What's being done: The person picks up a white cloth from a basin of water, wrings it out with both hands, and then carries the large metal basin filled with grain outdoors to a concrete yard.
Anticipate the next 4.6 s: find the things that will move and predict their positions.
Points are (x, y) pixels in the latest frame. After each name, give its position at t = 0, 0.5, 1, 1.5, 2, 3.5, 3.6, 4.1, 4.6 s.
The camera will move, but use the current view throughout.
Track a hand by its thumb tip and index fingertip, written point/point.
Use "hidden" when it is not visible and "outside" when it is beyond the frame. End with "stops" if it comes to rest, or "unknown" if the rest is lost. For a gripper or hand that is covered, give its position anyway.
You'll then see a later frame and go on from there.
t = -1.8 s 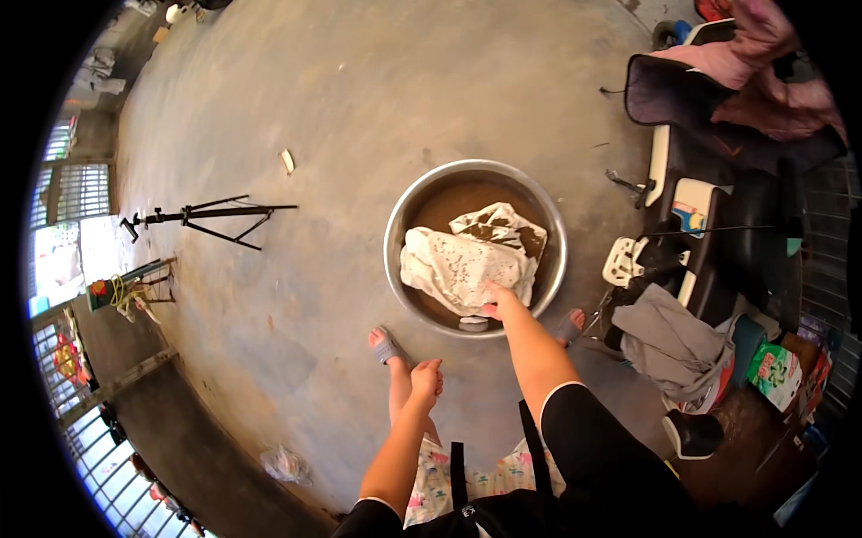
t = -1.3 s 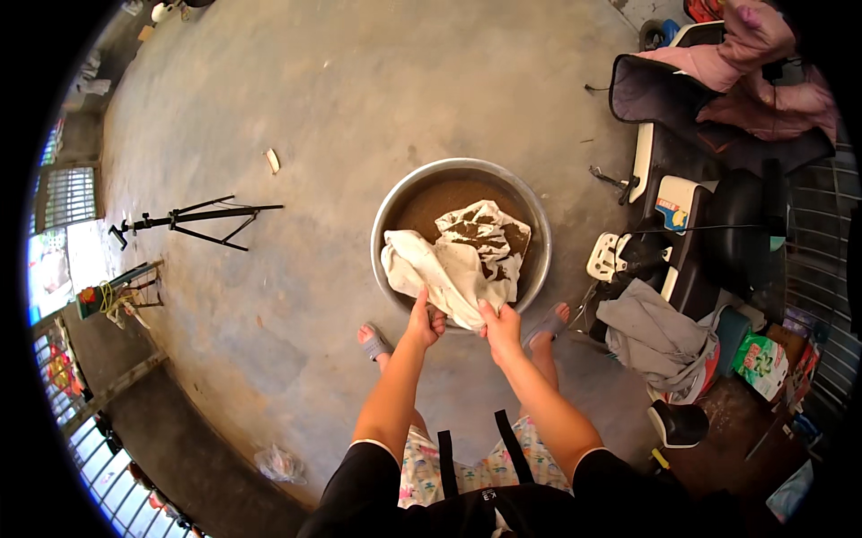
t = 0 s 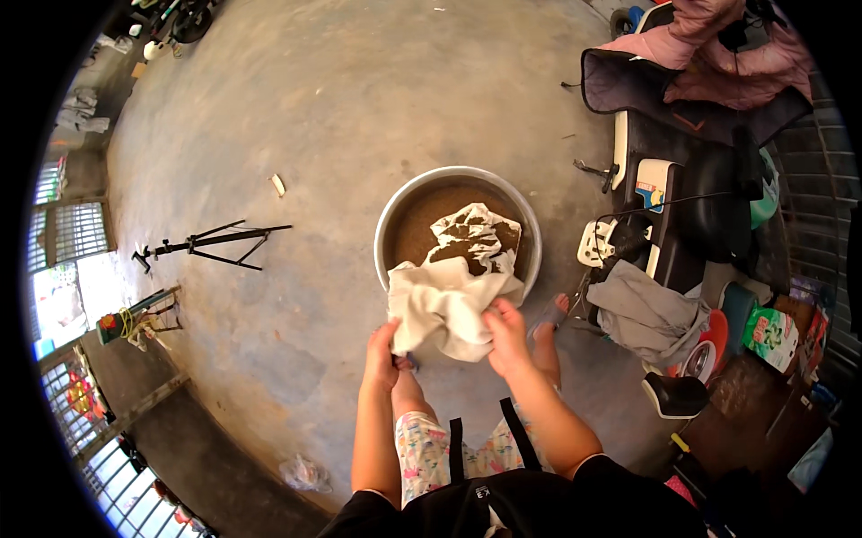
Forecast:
cream-white cloth: (444, 309) (426, 306) (414, 313) (413, 313) (412, 324) (454, 351) (446, 361) (384, 357) (376, 360)
grain-stained white cloth: (475, 238) (475, 238) (474, 245) (481, 248) (470, 278) (482, 286) (475, 288) (456, 312) (478, 313)
left hand: (390, 315)/(404, 325) (415, 343)/(414, 338) (396, 358)/(390, 348) (403, 351)/(406, 347) (391, 348)/(399, 358) (416, 338)/(431, 329) (397, 344)/(416, 331) (328, 344)/(346, 335) (332, 341)/(351, 330)
right hand: (482, 311)/(479, 298) (482, 311)/(478, 310) (492, 280)/(493, 284) (494, 286)/(504, 300) (503, 290)/(503, 306) (493, 332)/(506, 314) (482, 324)/(492, 305) (508, 290)/(510, 289) (557, 278)/(556, 286)

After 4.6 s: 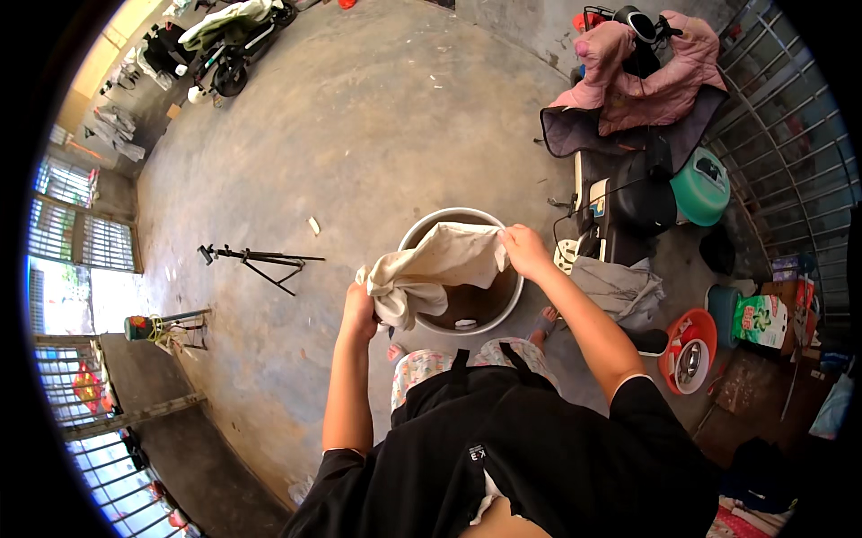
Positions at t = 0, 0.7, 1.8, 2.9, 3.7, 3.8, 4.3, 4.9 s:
cream-white cloth: (401, 292) (416, 281) (419, 322) (427, 310) (419, 326) (421, 318) (431, 302) (440, 301)
grain-stained white cloth: (461, 253) (465, 257) (451, 237) (443, 280) (456, 266) (456, 262) (467, 264) (472, 274)
left hand: (378, 271)/(388, 269) (394, 259)/(403, 260) (408, 303)/(384, 286) (417, 279)/(419, 267) (415, 294)/(400, 278) (410, 283)/(402, 276) (422, 262)/(416, 258) (441, 256)/(426, 250)
right hand: (501, 228)/(505, 239) (500, 245)/(505, 254) (466, 194)/(459, 208) (443, 263)/(438, 258) (468, 235)/(462, 237) (476, 230)/(471, 233) (494, 244)/(496, 242) (449, 245)/(453, 242)

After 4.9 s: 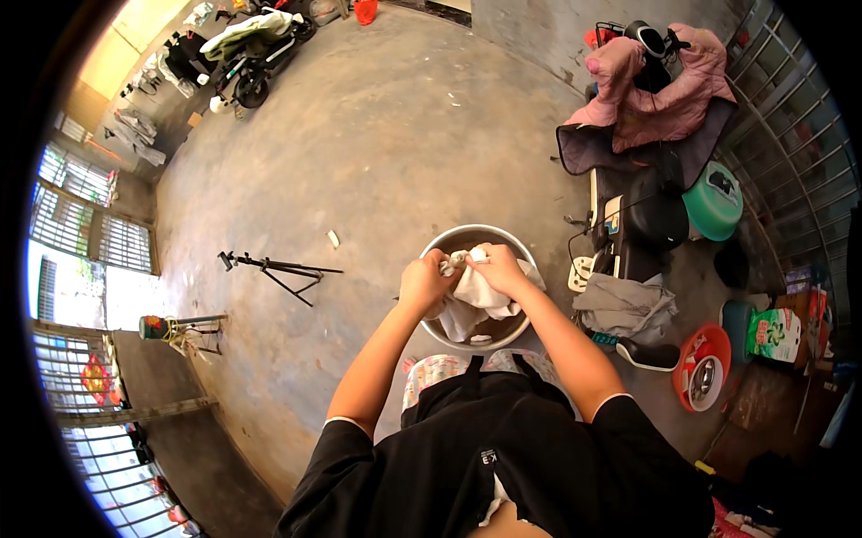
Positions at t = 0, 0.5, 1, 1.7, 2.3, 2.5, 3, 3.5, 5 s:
cream-white cloth: (455, 312) (448, 313) (445, 297) (438, 288) (440, 291) (442, 291) (453, 301) (453, 298) (458, 293)
grain-stained white cloth: (488, 286) (480, 287) (483, 272) (487, 272) (481, 268) (481, 269) (473, 289) (470, 270) (470, 259)
left hand: (457, 268)/(443, 262) (449, 259)/(444, 256) (433, 254)/(430, 254) (428, 239)/(424, 239) (428, 233)/(422, 235) (432, 235)/(426, 235) (458, 243)/(450, 241) (455, 261)/(449, 255) (453, 261)/(444, 250)
right hand: (465, 258)/(469, 255) (462, 260)/(467, 260) (484, 249)/(488, 246) (498, 264)/(501, 258) (508, 265)/(510, 263) (502, 271)/(505, 267) (466, 256)/(464, 240) (478, 242)/(479, 234) (479, 230)/(481, 227)

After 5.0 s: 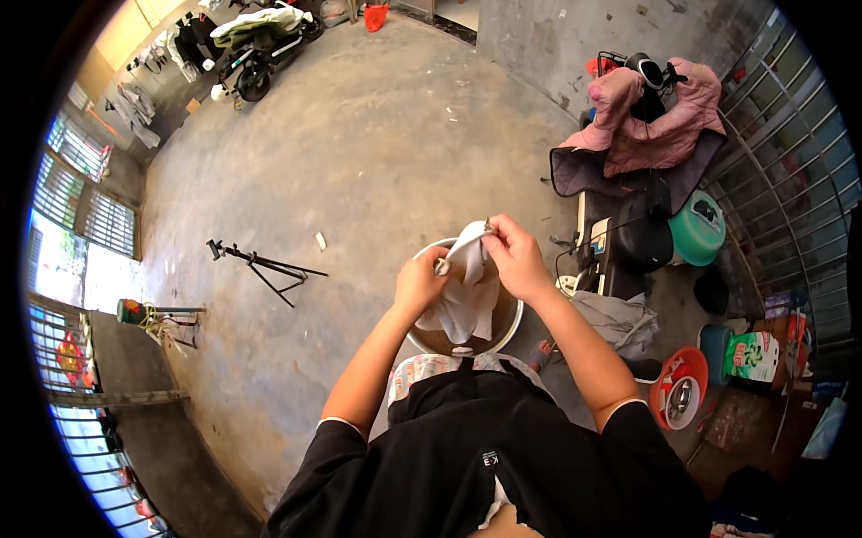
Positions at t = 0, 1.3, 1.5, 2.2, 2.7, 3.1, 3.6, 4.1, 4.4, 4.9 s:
cream-white cloth: (458, 296) (453, 292) (453, 293) (462, 294) (451, 299) (458, 333) (460, 339) (471, 335) (459, 339) (455, 340)
grain-stained white cloth: (471, 264) (492, 256) (498, 254) (503, 289) (477, 284) (464, 300) (463, 289) (462, 286) (455, 289) (458, 299)
left hand: (452, 266)/(444, 255) (416, 271)/(420, 261) (412, 273)/(416, 264) (436, 266)/(448, 251) (422, 265)/(423, 250) (461, 291)/(456, 287) (464, 296)/(457, 298) (452, 300)/(446, 291) (447, 299)/(444, 299) (445, 283)/(454, 289)
right hand: (486, 234)/(488, 232) (530, 217)/(530, 216) (543, 210)/(542, 209) (497, 244)/(495, 236) (475, 261)/(477, 252) (472, 284)/(477, 276) (472, 288)/(480, 278) (461, 290)/(462, 283) (459, 293)/(467, 287) (468, 311)/(474, 299)

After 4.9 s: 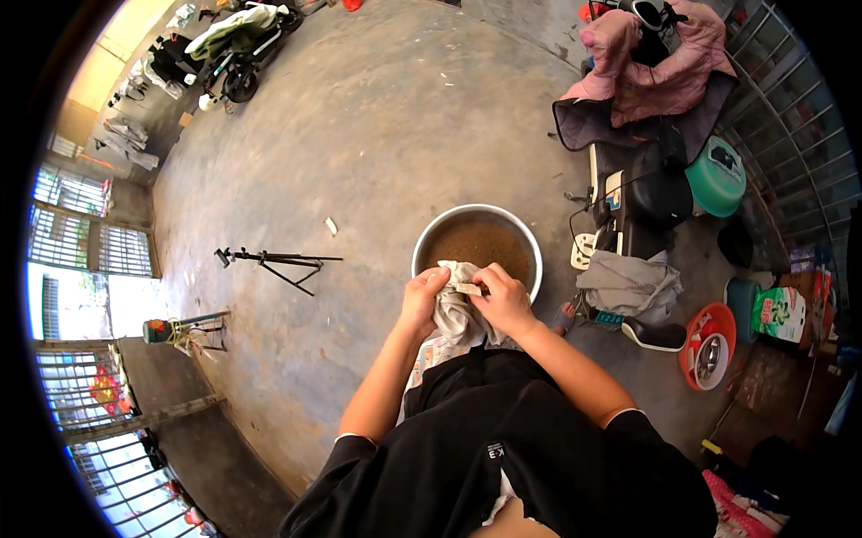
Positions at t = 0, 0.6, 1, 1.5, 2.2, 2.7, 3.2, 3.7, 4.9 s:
cream-white cloth: (461, 323) (471, 330) (468, 325) (469, 324) (442, 299) (417, 285) (431, 275) (459, 293) (433, 291)
grain-stained white cloth: (461, 280) (473, 269) (463, 272) (466, 274) (457, 261) (449, 251) (448, 228) stops
left hand: (445, 265)/(456, 270) (468, 285)/(473, 287) (456, 282)/(467, 279) (453, 280)/(467, 278) (407, 251)/(414, 257) (379, 244)/(389, 242) (398, 232)/(394, 225) (445, 256)/(446, 248) (403, 254)/(414, 253)
right hand: (473, 291)/(476, 279) (459, 260)/(464, 269) (477, 237)/(469, 262) (483, 240)/(475, 261) (480, 266)/(483, 254) (484, 260)/(489, 243) (463, 224)/(461, 232) (448, 234)/(440, 216) (495, 198)/(491, 192)

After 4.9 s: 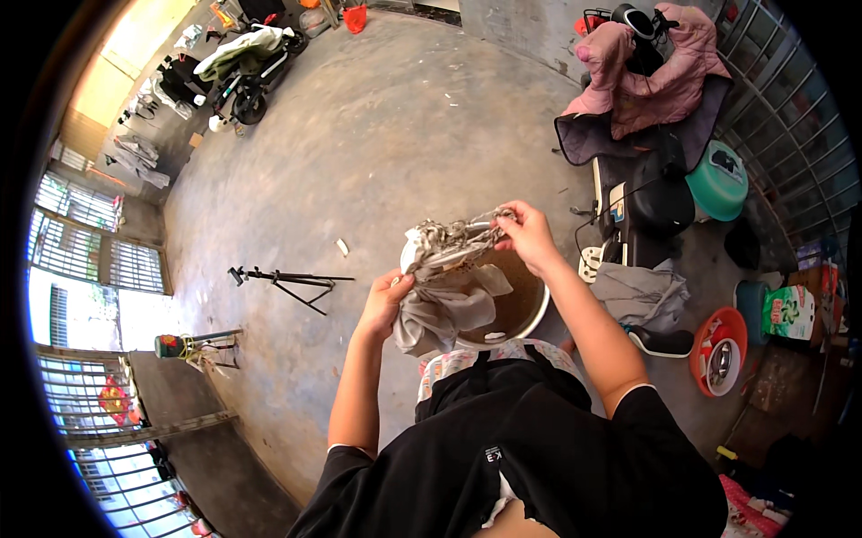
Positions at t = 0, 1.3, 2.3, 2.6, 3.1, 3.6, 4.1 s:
cream-white cloth: (442, 307) (477, 265) (617, 259) (667, 302) (634, 298) stops
grain-stained white cloth: (448, 246) (427, 253) (445, 258) (499, 257) (515, 283) (487, 305) (480, 292)
left hand: (412, 270)/(423, 269) (437, 251)/(437, 240) (426, 244)/(428, 249) (470, 243)/(475, 246) (501, 279)/(501, 298) (478, 304)/(473, 324) (436, 295)/(446, 300)
right hand: (499, 214)/(495, 209) (427, 245)/(418, 238) (676, 253)/(661, 243) (719, 311)/(716, 307) (543, 298)/(558, 272) (488, 340)/(475, 307) (489, 311)/(496, 299)

